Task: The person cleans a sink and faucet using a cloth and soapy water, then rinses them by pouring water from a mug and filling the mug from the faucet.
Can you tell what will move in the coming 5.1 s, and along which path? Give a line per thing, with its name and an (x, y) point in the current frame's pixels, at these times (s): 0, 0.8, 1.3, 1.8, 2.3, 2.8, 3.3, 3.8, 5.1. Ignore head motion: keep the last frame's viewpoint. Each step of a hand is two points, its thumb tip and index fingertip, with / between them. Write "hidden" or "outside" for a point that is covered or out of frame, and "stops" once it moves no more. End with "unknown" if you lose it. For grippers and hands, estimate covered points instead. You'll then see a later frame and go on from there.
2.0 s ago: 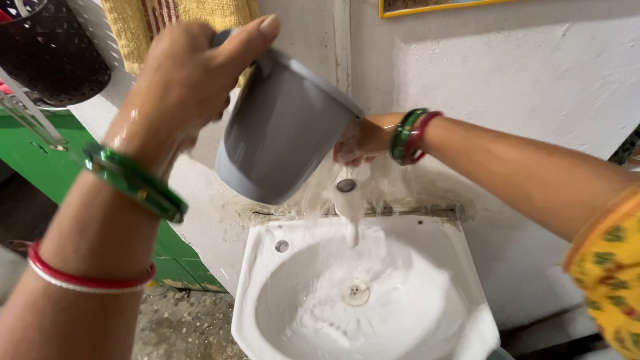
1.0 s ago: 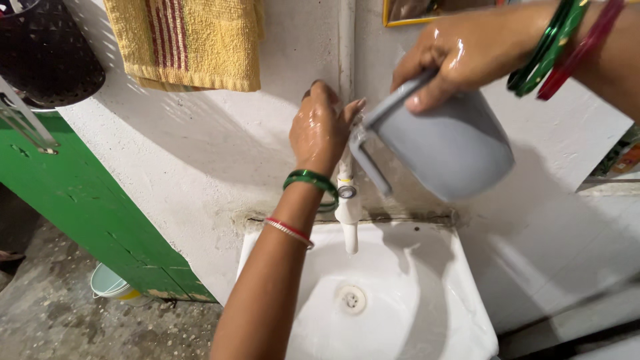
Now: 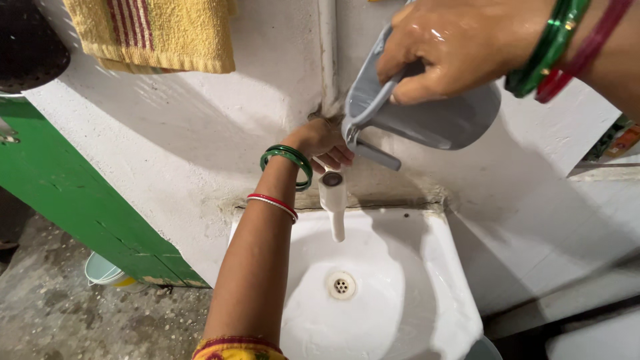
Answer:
gray plastic mug: (425, 100) (385, 142) (403, 250) (448, 245) (562, 305) (485, 337) (483, 346) outside (566, 302)
left hand: (345, 142)/(349, 157) (323, 185)/(319, 170) (362, 233)/(374, 236) (408, 248)/(403, 236) (533, 309)/(515, 298) (489, 356)/(464, 345) outside outside (541, 323)/(507, 288)
right hand: (395, 96)/(382, 79) (404, 163)/(416, 144) (448, 251)/(438, 249) (537, 267)/(502, 273) (599, 317)/(586, 328) (508, 351)/outside outside outside (599, 311)/(584, 294)

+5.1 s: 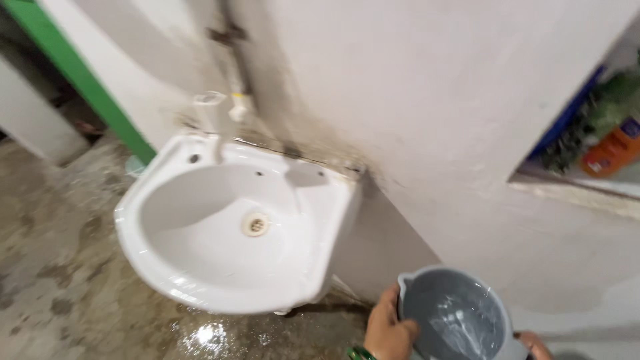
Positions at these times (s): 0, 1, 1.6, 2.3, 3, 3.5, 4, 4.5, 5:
gray plastic mug: (455, 318) (259, 55) (271, 62) (340, 118) (408, 172) (420, 142) (424, 184) (378, 251) (399, 285)
left hand: (414, 325)/(404, 282) (265, 95)/(264, 95) (270, 91)/(275, 95) (324, 141)/(300, 139) (352, 141)/(315, 138) (346, 142)/(309, 140) (353, 203)/(346, 178) (337, 273)/(320, 252) (298, 270)/(256, 275)
right hand: (483, 340)/(486, 320) outside (276, 7)/outside (358, 78)/(383, 91) (433, 149)/(458, 155) (441, 122)/(464, 116) (411, 178)/(429, 149) (372, 242)/(390, 214) (380, 280)/(396, 248)

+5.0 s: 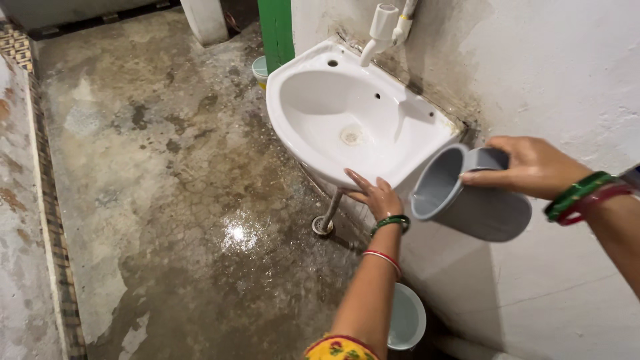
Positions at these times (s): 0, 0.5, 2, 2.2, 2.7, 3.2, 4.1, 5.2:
gray plastic mug: (470, 194) (462, 156) (422, 322) (411, 334) (403, 340) (401, 342) (440, 348) (572, 235)
left hand: (373, 177)/(341, 165) (359, 158)/(347, 160) (413, 355)/(417, 328) outside/(407, 339) (394, 352)/(398, 347) (391, 356)/(395, 350) outside/(414, 359) (513, 174)/(506, 172)
right hand: (460, 179)/(479, 171) (444, 151)/(469, 137) (426, 338)/(434, 344) (424, 348)/(429, 349) (419, 349)/(424, 356) (417, 355)/(418, 359) outside (622, 266)/(616, 249)

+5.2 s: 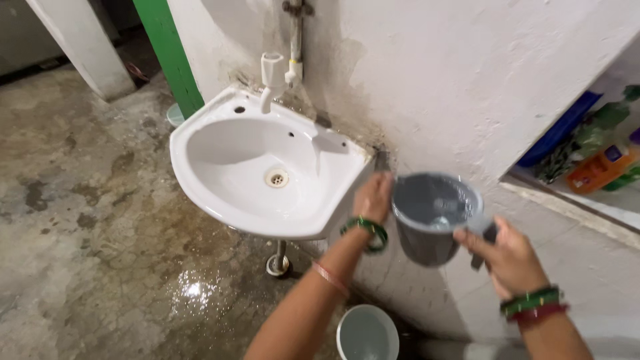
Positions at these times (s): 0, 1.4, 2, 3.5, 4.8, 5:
gray plastic mug: (433, 217) (382, 209) (328, 231) (198, 137) (254, 51) (227, 68)
left hand: (388, 178)/(386, 176) (332, 211)/(327, 190) (263, 211)/(236, 204) (206, 158)/(178, 153) (246, 118)/(241, 96) (239, 103)/(230, 92)
right hand: (463, 232)/(464, 220) (406, 205)/(418, 202) (349, 220)/(364, 216) (197, 108)/(222, 115) outside/(278, 11) (239, 15)/(251, 33)

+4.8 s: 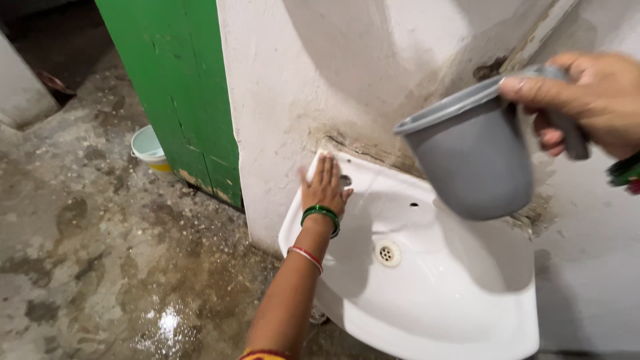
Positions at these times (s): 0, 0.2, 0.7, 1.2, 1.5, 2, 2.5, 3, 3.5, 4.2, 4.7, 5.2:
gray plastic mug: (472, 148) (426, 171) (449, 99) (395, 148) (413, 88) (402, 275) (606, 187) outside outside (556, 306) (447, 273) (452, 279)
white faucet knob: (461, 159) (461, 159) (461, 159) (461, 159) (461, 159) (461, 159) (461, 159) (461, 159) (461, 159) (459, 143) (442, 155) (428, 165)
left hand: (351, 188)/(336, 158) (342, 170)/(317, 152) (325, 158)/(318, 153) (331, 147)/(317, 158) (325, 130)/(320, 141) (316, 177)/(310, 150) (411, 198)/(407, 198) (397, 251)/(391, 253) (429, 275)/(418, 273) (487, 167)/(480, 142) (463, 152)/(452, 154) (445, 150)/(439, 155)
right hand: (513, 84)/(530, 100) (472, 106)/(472, 125) (513, 46)/(501, 59) (408, 85)/(408, 102) (458, 49)/(464, 58) (446, 254)/(440, 246) (611, 155)/(631, 152) outside outside (588, 312)/(574, 286) (449, 295)/(448, 286) (459, 309)/(469, 279)

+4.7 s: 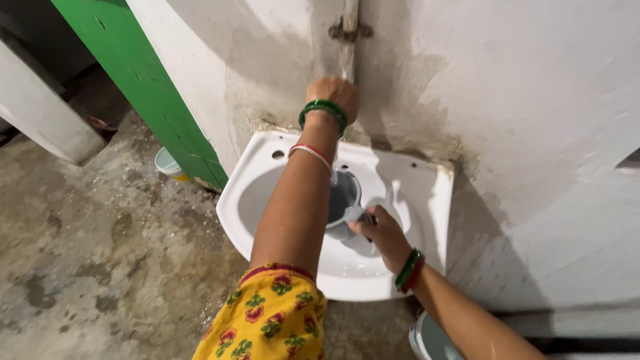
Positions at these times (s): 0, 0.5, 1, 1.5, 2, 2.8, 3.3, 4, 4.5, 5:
white faucet knob: (332, 103) (329, 116) hidden hidden hidden hidden hidden (341, 104) stops
left hand: (350, 97)/(348, 102) (340, 100)/(333, 104) (341, 92)/(336, 97) (350, 102)/(331, 96) (337, 99)/(331, 99) (338, 99)/(334, 100) (342, 96)/(340, 98) (344, 125)/(331, 91) (308, 266)/(298, 249) (312, 282)/(299, 254)
right hand: (351, 224)/(360, 219) (366, 237)/(382, 213) (343, 303)/(355, 269) (340, 304)/(354, 270) (339, 300)/(354, 267) (344, 301)/(354, 268) (347, 299)/(355, 269) (347, 292)/(356, 264) (349, 299)/(357, 269) (348, 302)/(359, 268)

